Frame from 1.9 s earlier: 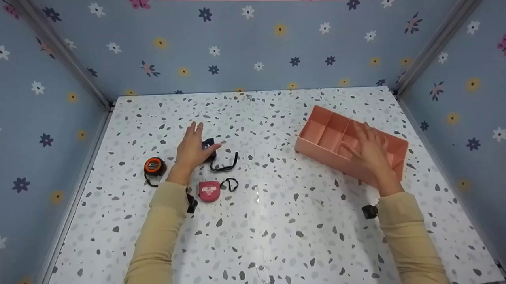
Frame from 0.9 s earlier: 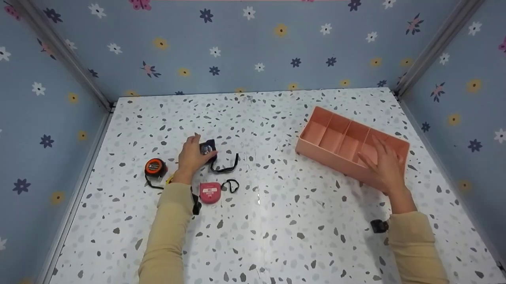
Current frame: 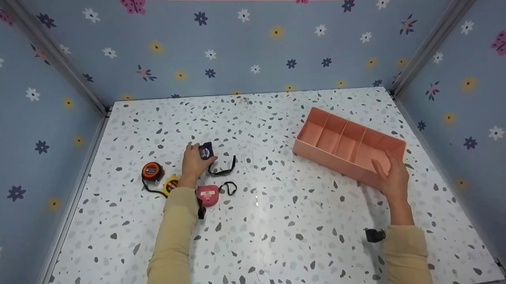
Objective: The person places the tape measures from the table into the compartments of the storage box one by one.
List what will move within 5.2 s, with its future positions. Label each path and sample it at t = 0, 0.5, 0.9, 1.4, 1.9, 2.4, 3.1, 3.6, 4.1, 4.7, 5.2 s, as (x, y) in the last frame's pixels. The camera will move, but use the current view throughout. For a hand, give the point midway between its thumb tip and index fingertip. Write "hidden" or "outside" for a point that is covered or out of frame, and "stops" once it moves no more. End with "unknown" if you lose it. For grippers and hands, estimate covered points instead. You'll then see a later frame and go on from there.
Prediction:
salmon pink divided storage box: (349, 147) (349, 147) (349, 147) (349, 147) (349, 147) (349, 147) (350, 147) (346, 146) (342, 145) (336, 144) (332, 143)
right hand: (373, 151) (384, 157) (390, 161) (399, 165) (397, 169) (393, 171) (393, 170) (390, 169) (385, 167) (379, 164) (375, 163)

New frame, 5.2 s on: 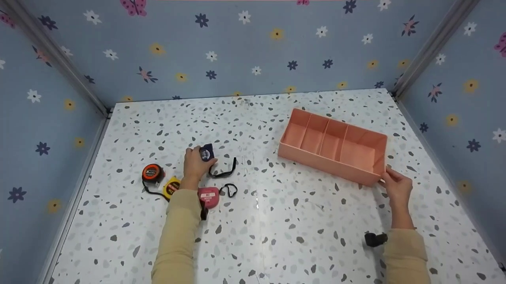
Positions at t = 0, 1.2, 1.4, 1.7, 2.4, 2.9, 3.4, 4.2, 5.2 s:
salmon pink divided storage box: (333, 145) (320, 145) (318, 145) (313, 146) (306, 146) (301, 147) (297, 147) (289, 150) (280, 152)
right hand: (376, 165) (364, 160) (362, 159) (358, 158) (350, 157) (346, 156) (343, 154) (335, 152) (327, 153)

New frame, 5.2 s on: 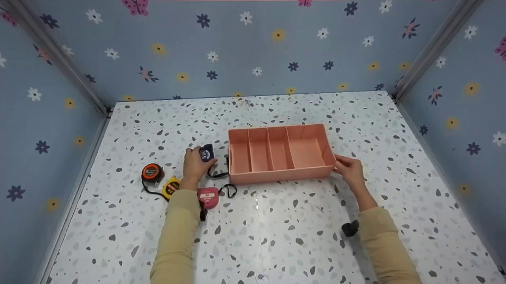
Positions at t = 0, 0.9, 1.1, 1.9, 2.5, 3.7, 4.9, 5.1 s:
navy 5m tape measure: (206, 153) (206, 153) (205, 153) (206, 155) (209, 153) (232, 154) (261, 151) (265, 151)
left hand: (203, 150) (203, 149) (203, 149) (204, 150) (207, 147) (230, 147) (259, 146) (263, 145)

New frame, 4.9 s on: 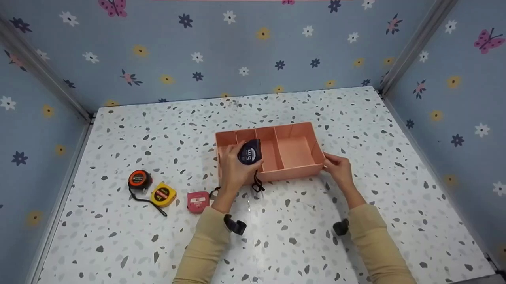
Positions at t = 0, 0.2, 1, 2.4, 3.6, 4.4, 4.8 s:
navy 5m tape measure: (250, 152) (254, 152) (270, 147) (288, 143) (298, 148) (300, 150) (300, 151)
left hand: (248, 147) (252, 146) (268, 143) (285, 139) (295, 143) (296, 151) (296, 152)

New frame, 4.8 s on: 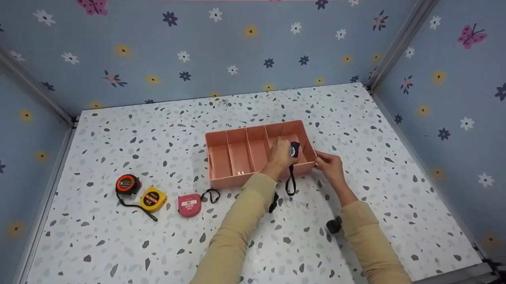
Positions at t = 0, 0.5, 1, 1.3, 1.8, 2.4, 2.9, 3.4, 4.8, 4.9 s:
left hand: (288, 150) (288, 151) (289, 152) (288, 153) (288, 153) (287, 150) (288, 148) (290, 149) (273, 158) (272, 158)

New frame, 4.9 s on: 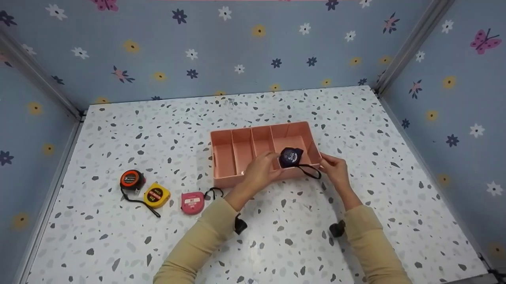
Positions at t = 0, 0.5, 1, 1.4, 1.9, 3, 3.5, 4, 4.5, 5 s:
left hand: (277, 159) (266, 165) (256, 173) (245, 179) (234, 187) (208, 195) (199, 196) stops

